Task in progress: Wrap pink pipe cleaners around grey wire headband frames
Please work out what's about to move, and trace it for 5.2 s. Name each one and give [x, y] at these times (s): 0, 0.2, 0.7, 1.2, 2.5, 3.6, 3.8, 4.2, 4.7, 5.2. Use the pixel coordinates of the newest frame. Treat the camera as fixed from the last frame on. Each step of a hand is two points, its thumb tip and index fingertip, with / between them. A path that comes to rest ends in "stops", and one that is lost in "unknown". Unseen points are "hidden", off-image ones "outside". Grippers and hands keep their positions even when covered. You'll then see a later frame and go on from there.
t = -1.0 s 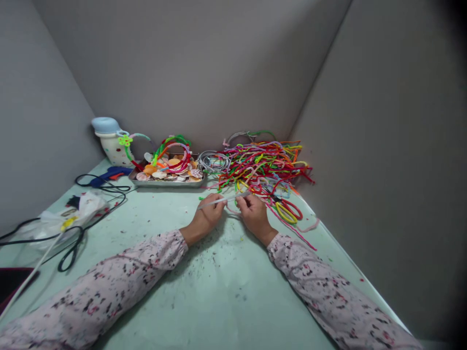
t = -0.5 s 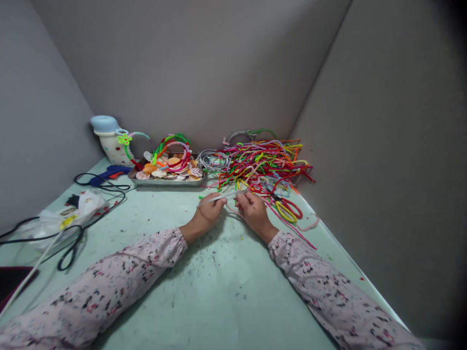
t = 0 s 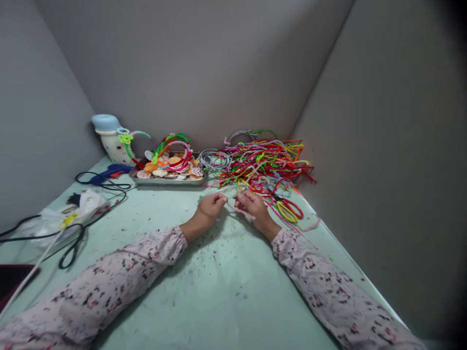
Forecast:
grey wire headband frame: [228, 188] [228, 186] [230, 179] [233, 181] [243, 207] [244, 206] [248, 210] [248, 207] stops
left hand: [226, 198]/[225, 205] [228, 199]/[226, 205] [229, 199]/[229, 206] [230, 201]/[228, 208] [233, 201]/[226, 213] [231, 207]/[231, 213] [233, 205]/[229, 213] [232, 207]/[228, 216] stops

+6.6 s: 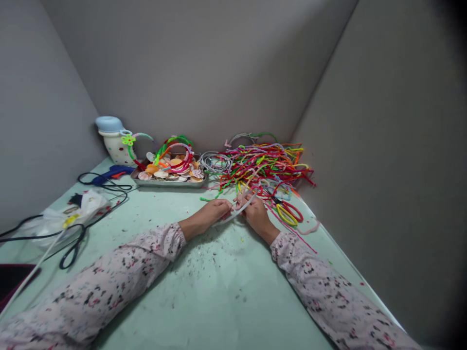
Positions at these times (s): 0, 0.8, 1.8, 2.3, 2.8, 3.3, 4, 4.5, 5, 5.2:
grey wire headband frame: [239, 210] [241, 211] [240, 207] [236, 203] [232, 203] [232, 204] [230, 202] [229, 206] stops
left hand: [233, 206]/[230, 215] [232, 210]/[230, 215] [237, 209]/[232, 204] [232, 208]/[230, 203] [230, 206]/[228, 206] stops

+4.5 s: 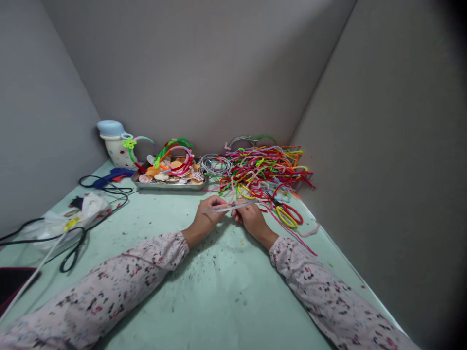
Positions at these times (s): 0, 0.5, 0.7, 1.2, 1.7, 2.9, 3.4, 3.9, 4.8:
grey wire headband frame: [229, 209] [228, 211] [228, 210] [230, 210] [229, 210] [231, 223] [242, 208] [244, 214] [239, 228]
right hand: [236, 202]/[234, 216] [235, 202]/[234, 215] [235, 204]/[233, 216] [236, 201]/[235, 216] [235, 203]/[234, 216] [236, 202]/[233, 214] [245, 195]/[240, 206] [247, 194]/[242, 204] [238, 201]/[235, 212]

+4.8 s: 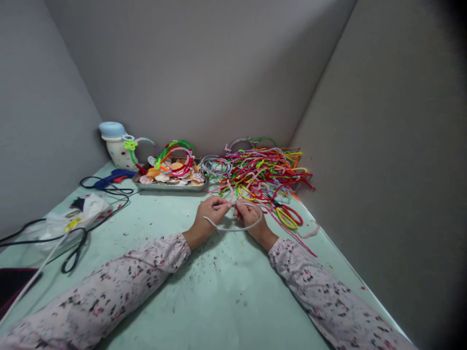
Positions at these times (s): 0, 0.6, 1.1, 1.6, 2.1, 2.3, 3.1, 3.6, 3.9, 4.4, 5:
grey wire headband frame: [239, 229] [236, 237] [235, 241] [240, 240] [243, 239] [243, 240] [243, 241] [243, 240] [243, 242] [243, 245] [243, 246]

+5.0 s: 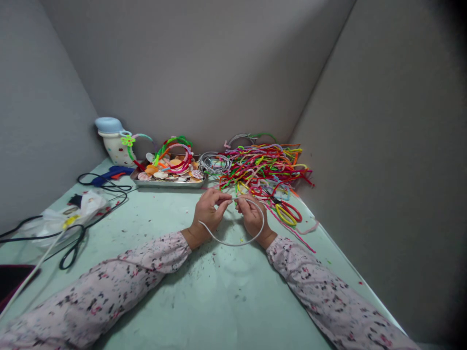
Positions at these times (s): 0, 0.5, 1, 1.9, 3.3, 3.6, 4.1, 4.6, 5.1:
grey wire headband frame: [242, 243] [242, 243] [242, 241] [240, 232] [239, 220] [235, 206] [230, 201] [230, 196] [232, 200]
pink pipe cleaner: [232, 200] [232, 202] [232, 202] [231, 206] [233, 210] [232, 220] [232, 222] stops
left hand: [231, 200]/[231, 198] [231, 199]/[231, 198] [231, 200]/[231, 199] [229, 199]/[232, 201] [230, 201]/[233, 205] [231, 202]/[232, 206] [230, 203]/[231, 209] stops
right hand: [241, 200]/[235, 203] [241, 200]/[235, 202] [242, 199]/[236, 202] [242, 197]/[237, 203] [243, 198]/[240, 209] [242, 199]/[240, 210] [240, 199]/[238, 211] [239, 199]/[238, 212] [240, 199]/[239, 208]

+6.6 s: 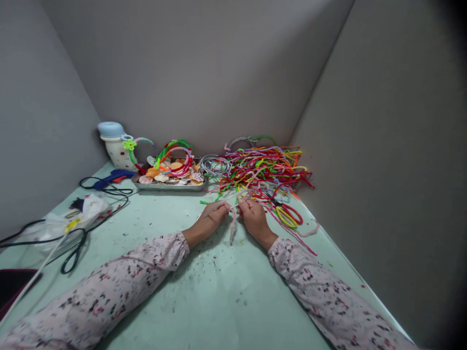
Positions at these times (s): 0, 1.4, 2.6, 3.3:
grey wire headband frame: [232, 195] [234, 195] [233, 189] [233, 185]
right hand: [241, 200]/[240, 212] [240, 199]/[239, 213] [239, 200]/[237, 213] [242, 198]/[238, 203]

